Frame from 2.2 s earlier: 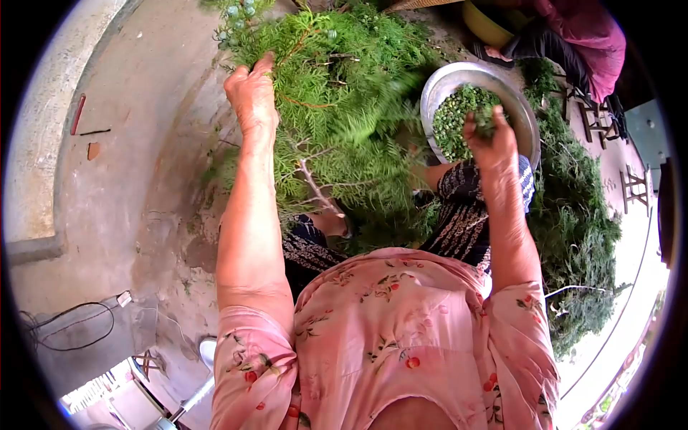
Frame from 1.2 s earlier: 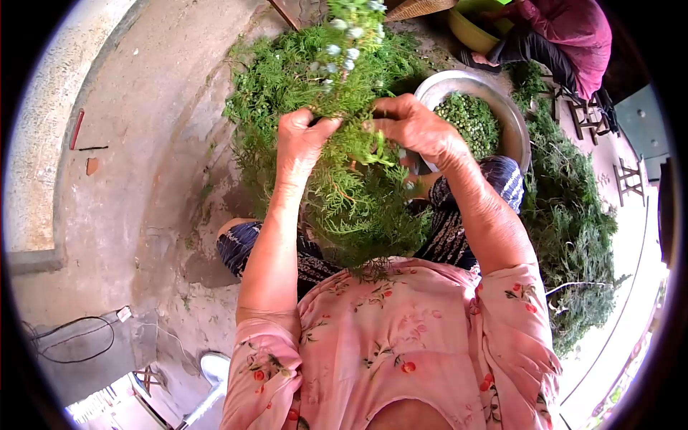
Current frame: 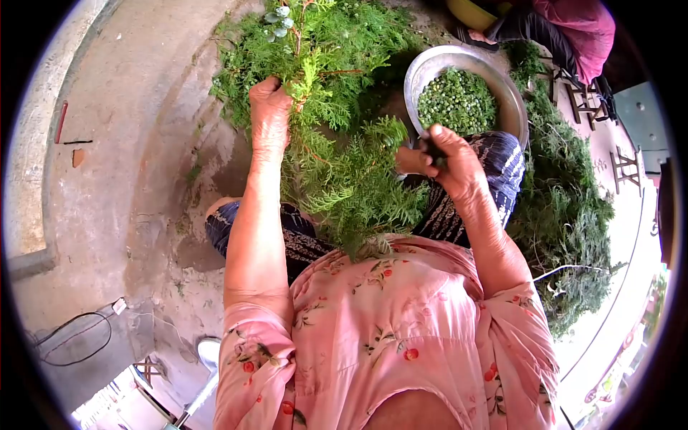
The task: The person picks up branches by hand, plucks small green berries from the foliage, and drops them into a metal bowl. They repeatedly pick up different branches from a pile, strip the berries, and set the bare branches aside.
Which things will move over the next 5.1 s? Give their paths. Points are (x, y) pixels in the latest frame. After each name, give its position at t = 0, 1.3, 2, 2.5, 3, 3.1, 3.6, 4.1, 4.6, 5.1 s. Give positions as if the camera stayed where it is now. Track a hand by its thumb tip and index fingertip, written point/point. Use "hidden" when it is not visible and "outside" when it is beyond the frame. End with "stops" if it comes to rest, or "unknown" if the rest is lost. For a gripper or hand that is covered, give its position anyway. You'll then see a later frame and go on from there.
cypress branch with berries: (317, 113) (358, 127) (369, 141) (355, 127) (352, 131) (352, 130) (384, 134) (381, 105) (369, 111) (365, 102)
small green cypress sprig: hidden hidden (362, 160) (390, 171) hidden hidden hidden hidden hidden hidden
left hand: (295, 80)/(299, 77) (351, 100)/(349, 94) (348, 140)/(356, 128) (321, 124)/(317, 120) (309, 111)/(300, 114) (310, 109)/(309, 109) (362, 113)/(363, 111) (339, 186)/(336, 171) (362, 174)/(360, 164) (357, 210)/(354, 184)
right hand: (438, 126)/(428, 132) (378, 129)/(371, 131) (364, 139)/(354, 147) (401, 136)/(394, 153) (505, 92)/(516, 98) (497, 96)/(505, 97) (383, 130)/(367, 135) (416, 103)/(393, 87) (383, 110)/(375, 96) (373, 112)/(379, 96)

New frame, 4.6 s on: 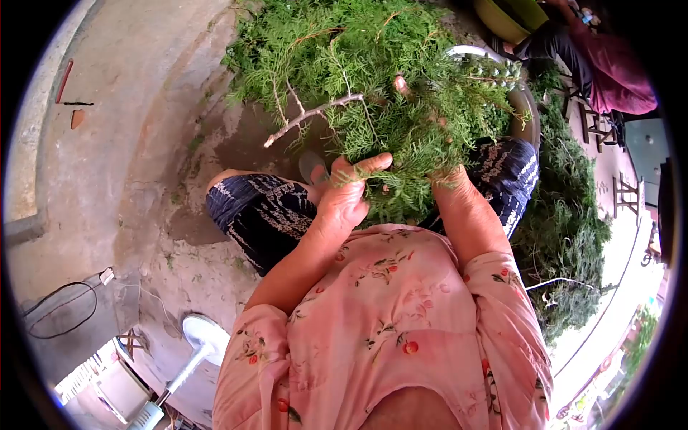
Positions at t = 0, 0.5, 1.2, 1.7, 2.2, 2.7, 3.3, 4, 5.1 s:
cypress branch with berries: (398, 97) (394, 88) (404, 78) (407, 106) (371, 73) (354, 72) (362, 72) (416, 87) (294, 3)
small green cypress sprig: hidden hidden hidden hidden hidden hidden (388, 155) (439, 165) hidden
left hand: (388, 159)/(385, 149) (377, 196)/(375, 169) (341, 142)/(333, 127) (409, 90)/(386, 64) (366, 66)/(367, 65) (367, 77)/(368, 78) (374, 72)/(368, 81) (429, 85)/(413, 95) outside/(316, 12)
right hand: (414, 98)/(404, 83) (402, 98)/(407, 83) (387, 91)/(387, 81) (374, 120)/(355, 110) (366, 119)/(362, 108) (413, 78)/(423, 49) (374, 114)/(382, 122) (435, 140)/(431, 164) (536, 69)/(535, 72)

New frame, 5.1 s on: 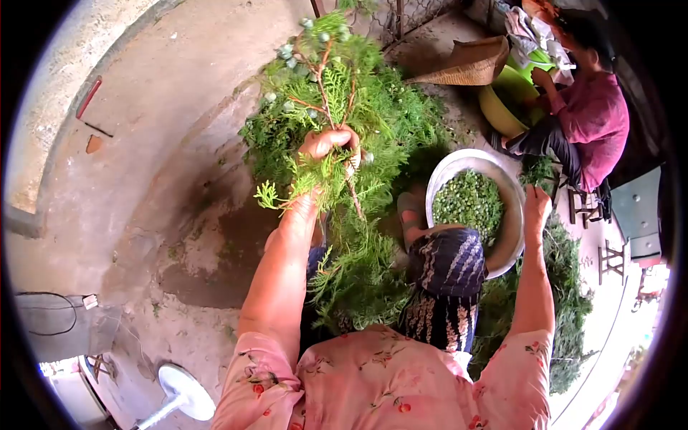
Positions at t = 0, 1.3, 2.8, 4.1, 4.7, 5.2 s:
cypress branch with berries: (333, 134) (360, 109) (350, 112) (356, 114) (333, 101) (319, 106)
left hand: (341, 130)/(351, 149) (364, 113)/(365, 134) (348, 124)/(347, 123) (358, 121)/(349, 124) (335, 103)/(333, 107) (319, 106)/(316, 108)
right hand: (529, 185)/(528, 186) (398, 98)/(401, 89) (399, 113)/(401, 117) (364, 130)/(357, 134) (350, 146)/(347, 156) (377, 117)/(374, 127)

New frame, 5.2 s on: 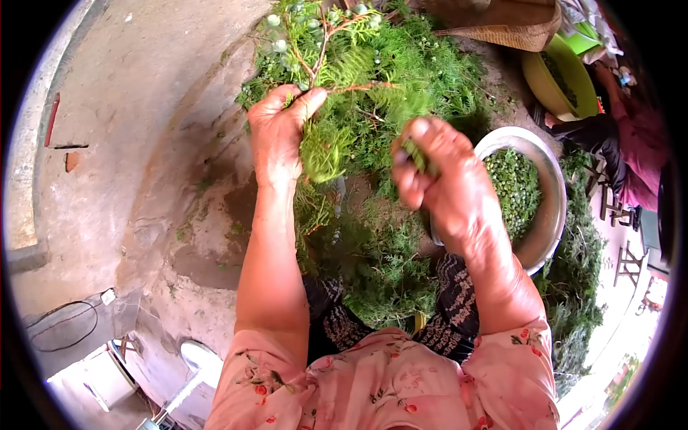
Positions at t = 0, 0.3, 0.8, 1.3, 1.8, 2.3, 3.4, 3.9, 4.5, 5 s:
cypress branch with berries: (320, 91) (368, 111) (389, 124) (343, 94) (287, 131) (277, 159) (255, 170) (252, 165) (234, 167) (221, 177)
left hand: (320, 91)/(315, 94) (365, 120)/(361, 131) (384, 132)/(387, 134) (337, 86)/(334, 88) (250, 78)/(260, 73) (210, 98)/(219, 82) (174, 123)/(200, 98) (203, 114)/(209, 106) (195, 138)/(204, 127) (184, 157)/(188, 141)
right hand: (419, 127)/(412, 142) (420, 99)/(416, 95) (390, 138)/(380, 122) (455, 107)/(447, 107) (539, 156)/(546, 149) (528, 119)/(531, 114) (364, 294)/(364, 280) (403, 202)/(407, 195) (350, 185)/(346, 179) (379, 186)/(378, 186)

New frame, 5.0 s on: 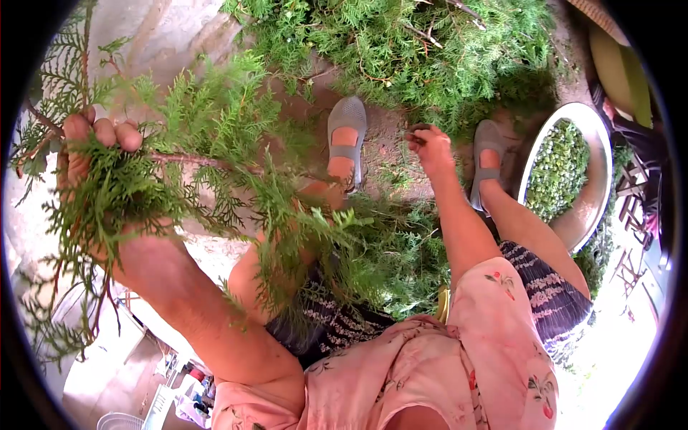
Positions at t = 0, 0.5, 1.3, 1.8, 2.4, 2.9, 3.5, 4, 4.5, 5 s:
cypress branch with berries: (156, 161) (204, 111) hidden hidden outside hidden (589, 10) (594, 62) (575, 66) hidden
left hand: (74, 155)/(85, 113) (99, 80)/(117, 49) unknown
right hand: (418, 130)/(416, 129) (580, 145)/(577, 144) unknown

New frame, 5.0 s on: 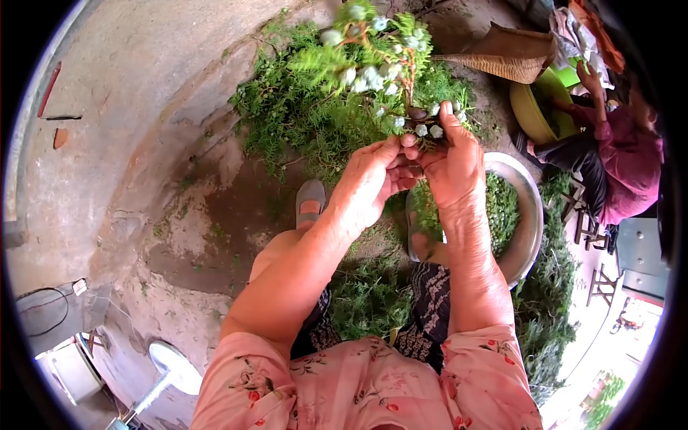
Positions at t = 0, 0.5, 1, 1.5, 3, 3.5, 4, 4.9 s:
cypress branch with berries: (387, 91) (343, 93) (327, 95) (276, 106) (346, 130) (331, 130) (309, 120) (305, 117)
left hand: (405, 142)/(411, 149) (381, 115)/(388, 108) (344, 98)/(345, 109) (310, 88)/(301, 99) (349, 94)/(354, 95) (327, 90)/(330, 107) (304, 87)/(311, 99) (314, 95)/(317, 106)
right hand: (448, 107)/(418, 116) (434, 120)/(409, 115) (409, 123)/(383, 118) (361, 148)/(344, 167) (375, 156)/(369, 171) (390, 161)/(393, 185) (386, 143)/(375, 150) (344, 175)/(341, 153)

